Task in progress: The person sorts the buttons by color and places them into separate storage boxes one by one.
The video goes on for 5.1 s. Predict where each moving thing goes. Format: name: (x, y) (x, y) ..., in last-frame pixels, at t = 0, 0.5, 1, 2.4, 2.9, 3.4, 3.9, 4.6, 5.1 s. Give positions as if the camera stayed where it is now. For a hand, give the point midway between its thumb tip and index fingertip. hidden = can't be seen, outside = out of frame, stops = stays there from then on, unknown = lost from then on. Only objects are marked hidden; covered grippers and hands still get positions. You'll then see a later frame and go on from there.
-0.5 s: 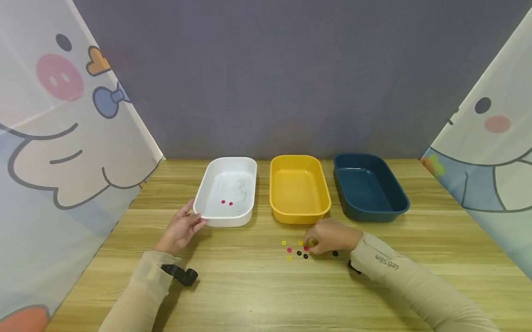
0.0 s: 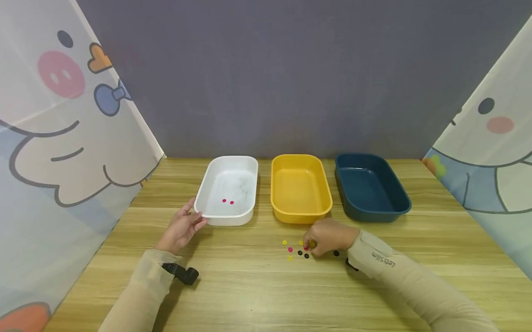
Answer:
pink button: (307, 248) (306, 247) (305, 246) (302, 231) (299, 224) (295, 221) (290, 221) (281, 211) (270, 205)
right hand: (313, 256) (310, 254) (310, 254) (306, 238) (303, 228) (297, 225) (292, 224) (283, 214) (272, 208)

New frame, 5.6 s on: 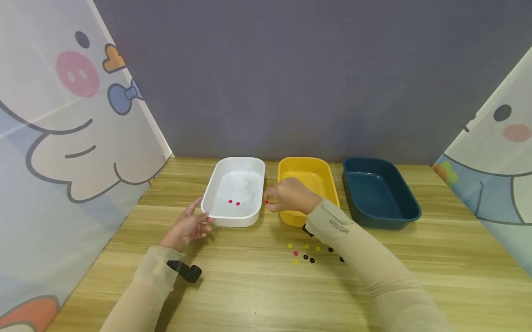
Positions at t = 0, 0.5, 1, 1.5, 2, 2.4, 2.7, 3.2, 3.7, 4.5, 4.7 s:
pink button: (267, 202) (258, 202) (251, 201) (247, 201) (243, 196) (239, 194) (236, 191) (233, 188) (234, 182) (237, 199) (237, 199)
right hand: (267, 205) (258, 205) (250, 205) (247, 204) (242, 200) (240, 198) (237, 194) (233, 190) (234, 184) (233, 180) (236, 188)

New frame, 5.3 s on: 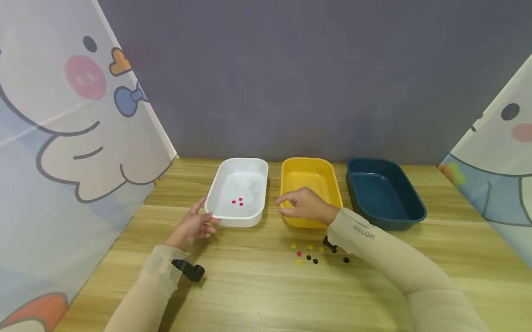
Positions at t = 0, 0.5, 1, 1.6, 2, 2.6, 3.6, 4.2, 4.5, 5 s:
right hand: (277, 212) (289, 233) (293, 246) (296, 260) (298, 259) stops

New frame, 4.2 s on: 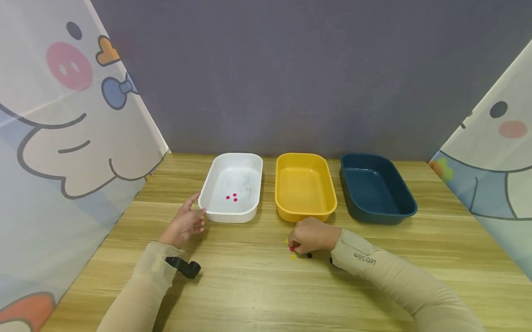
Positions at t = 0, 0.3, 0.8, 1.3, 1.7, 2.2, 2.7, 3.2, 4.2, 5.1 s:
pink button: (293, 249) (292, 249) (292, 248) (292, 248) (293, 244) (290, 234) (285, 220) (280, 213) (269, 206) (263, 197)
right hand: (297, 254) (296, 256) (296, 255) (297, 255) (298, 249) (296, 238) (290, 225) (285, 217) (272, 210) (266, 201)

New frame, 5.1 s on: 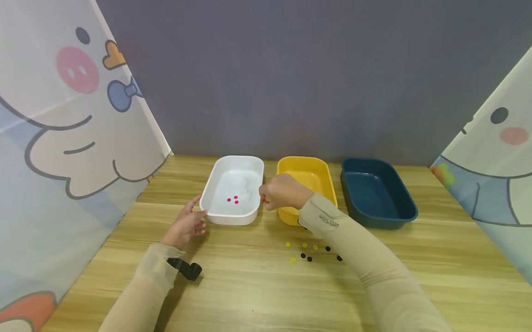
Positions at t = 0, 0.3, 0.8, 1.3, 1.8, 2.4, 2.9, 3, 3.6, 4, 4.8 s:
pink button: (263, 199) (262, 196) (256, 190) (249, 183) (240, 180) (232, 171) (236, 180) (237, 181) (241, 191) stops
right hand: (266, 204) (264, 199) (257, 193) (249, 185) (240, 182) (231, 173) (237, 177) (237, 177) (250, 179) (287, 211) (341, 262)

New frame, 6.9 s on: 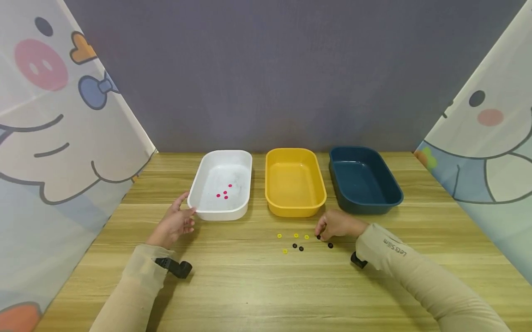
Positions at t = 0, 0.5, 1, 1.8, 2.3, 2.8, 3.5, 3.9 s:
black button: (318, 237) (318, 237) (319, 237) (319, 237) (319, 237) (320, 231) (315, 209) (313, 200)
right hand: (321, 243) (320, 243) (324, 243) (328, 243) (330, 241) (331, 237) (319, 211) (315, 203)

